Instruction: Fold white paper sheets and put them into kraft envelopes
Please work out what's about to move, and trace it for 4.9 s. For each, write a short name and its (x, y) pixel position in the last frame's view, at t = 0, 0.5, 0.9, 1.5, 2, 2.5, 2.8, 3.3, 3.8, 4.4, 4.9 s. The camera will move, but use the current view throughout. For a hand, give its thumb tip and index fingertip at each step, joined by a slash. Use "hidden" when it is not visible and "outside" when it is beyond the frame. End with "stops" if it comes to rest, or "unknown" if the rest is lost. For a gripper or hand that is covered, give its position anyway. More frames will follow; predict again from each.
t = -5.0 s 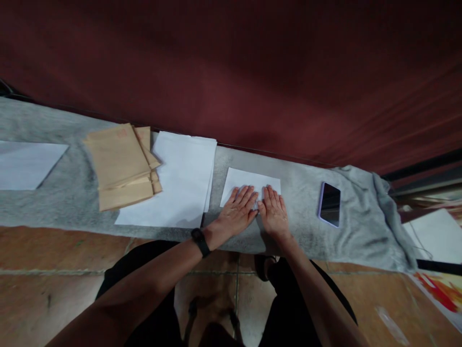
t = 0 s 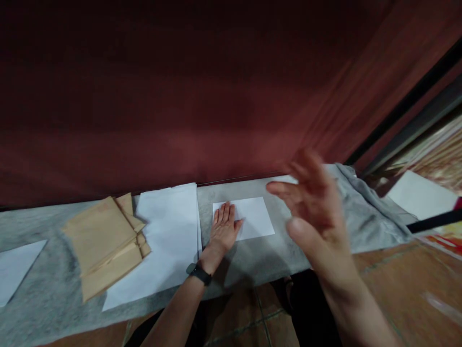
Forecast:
left hand: (239, 221)/(232, 207) (239, 219)/(239, 206) (236, 217)/(233, 204) (230, 219)/(221, 207) (225, 220)/(216, 208) (248, 236)/(249, 218) (248, 236)/(249, 218) (252, 237)/(249, 219) (247, 232)/(241, 214) (234, 225)/(224, 209) (231, 223)/(221, 208)
right hand: (272, 210)/(271, 177) (239, 219)/(237, 206) (243, 215)/(246, 203) (250, 216)/(258, 203) (259, 217)/(265, 204) (241, 226)/(242, 212) (246, 228)/(245, 213) (255, 227)/(257, 212) (258, 227)/(261, 211) (263, 224)/(267, 210) (266, 222)/(269, 209)

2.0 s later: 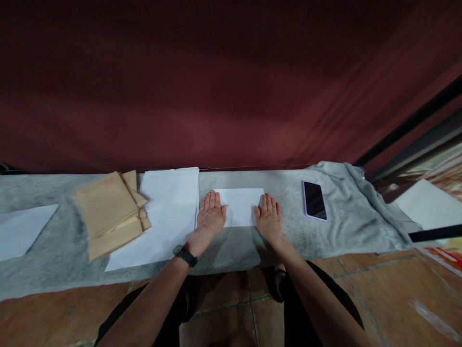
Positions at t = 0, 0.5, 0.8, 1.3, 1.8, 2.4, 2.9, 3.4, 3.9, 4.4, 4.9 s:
left hand: (223, 207)/(216, 194) (244, 224)/(247, 208) (244, 224)/(247, 207) (248, 226)/(247, 208) (243, 221)/(240, 203) (231, 212)/(224, 196) (229, 210)/(221, 195) (226, 210)/(219, 196) (243, 220)/(244, 203) (248, 224)/(247, 206) (249, 225)/(246, 206)
right hand: (257, 208)/(264, 196) (238, 214)/(241, 201) (243, 216)/(243, 202) (251, 217)/(255, 202) (255, 217)/(260, 202) (260, 215)/(266, 202) (264, 214)/(268, 201) (268, 213)/(271, 201) (250, 215)/(251, 201) (259, 212)/(262, 200) (266, 209)/(266, 208)

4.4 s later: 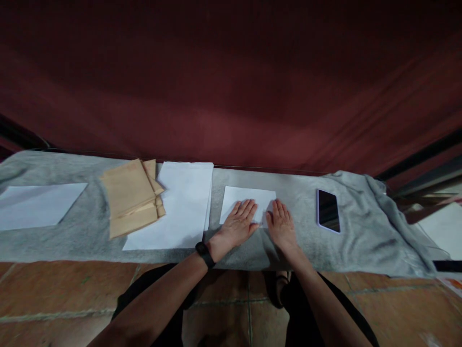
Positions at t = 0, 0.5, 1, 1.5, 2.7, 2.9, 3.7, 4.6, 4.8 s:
folded white paper sheet: (249, 206) (250, 207) (263, 193) (242, 193) (248, 209) (248, 208) (250, 209) (246, 208) (246, 207)
left hand: (257, 225)/(257, 207) (258, 226)/(256, 207) (260, 217)/(258, 191) unknown
right hand: (270, 214)/(274, 203) (276, 212)/(276, 211) (287, 194)/(286, 200) (272, 202)/(268, 201) (272, 212)/(269, 202) (272, 211)/(270, 201) (254, 204)/(249, 198) (265, 201)/(260, 194) (246, 214)/(245, 201)

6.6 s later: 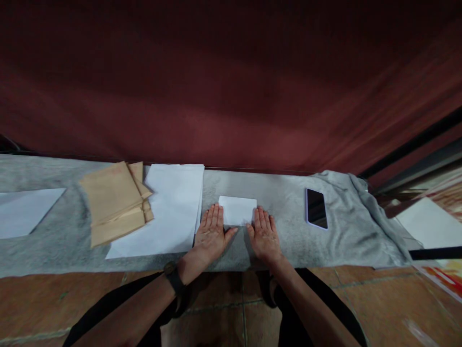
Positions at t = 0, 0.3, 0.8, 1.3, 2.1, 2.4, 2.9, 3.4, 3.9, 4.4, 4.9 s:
left hand: (234, 230)/(222, 208) (242, 235)/(243, 214) (242, 240)/(250, 220) (240, 228)/(245, 212) (231, 215)/(226, 200) (228, 213)/(222, 198) (241, 220)/(244, 205) (236, 213)/(237, 199) (236, 214)/(228, 198) (234, 213)/(224, 197) (233, 213)/(223, 197)
right hand: (249, 226)/(255, 210) (245, 224)/(248, 209) (239, 226)/(243, 209) (241, 223)/(244, 209) (247, 222)/(254, 207) (249, 221)/(256, 208) (242, 213)/(245, 203) (242, 214)/(247, 201) (245, 215)/(252, 202) (249, 216)/(256, 203) (257, 212)/(258, 205)

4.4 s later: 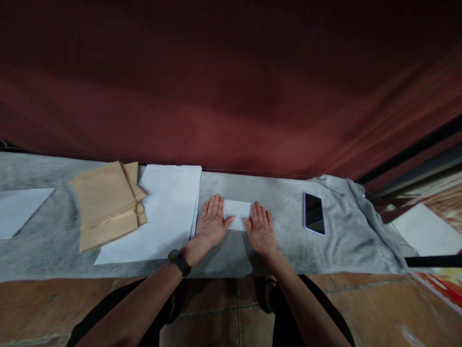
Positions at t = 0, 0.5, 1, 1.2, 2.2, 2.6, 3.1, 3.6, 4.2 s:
left hand: (231, 217)/(221, 200) (230, 217)/(220, 200) (231, 216)/(220, 200) (230, 217)/(221, 199) (248, 230)/(246, 211) (244, 230)/(249, 213) (234, 220)/(236, 205) (234, 220)/(226, 202) (234, 222)/(235, 207)
right hand: (246, 220)/(253, 207) (254, 216)/(255, 209) (255, 211)/(254, 209) (254, 210)/(251, 208) (252, 209)/(252, 201) (237, 214)/(237, 204) (239, 217)/(240, 205) (242, 220)/(249, 206) (244, 220)/(252, 206)

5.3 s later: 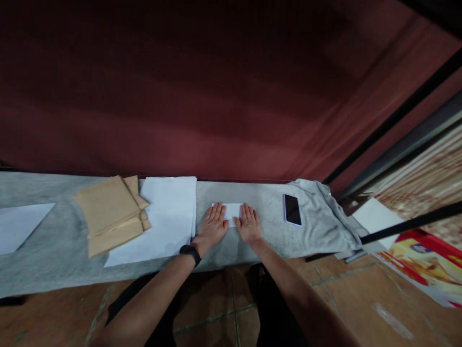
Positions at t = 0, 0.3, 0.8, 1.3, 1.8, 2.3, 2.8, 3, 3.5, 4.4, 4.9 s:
left hand: (225, 222)/(225, 208) (225, 221)/(224, 208) (232, 221)/(235, 209) (226, 219)/(230, 207) (227, 219)/(222, 205) (221, 216)/(217, 203) (230, 223)/(230, 209) (230, 225)/(233, 211) (229, 224)/(227, 209) (229, 224)/(230, 211) (230, 224)/(231, 211)
right hand: (236, 219)/(242, 207) (236, 219)/(242, 207) (239, 215)/(238, 206) (229, 215)/(230, 206) (234, 217)/(239, 205) (238, 216)/(243, 206) (236, 216)/(239, 206) (232, 220)/(233, 209) (236, 221)/(237, 209) (234, 222)/(235, 210) (239, 221)/(242, 208)

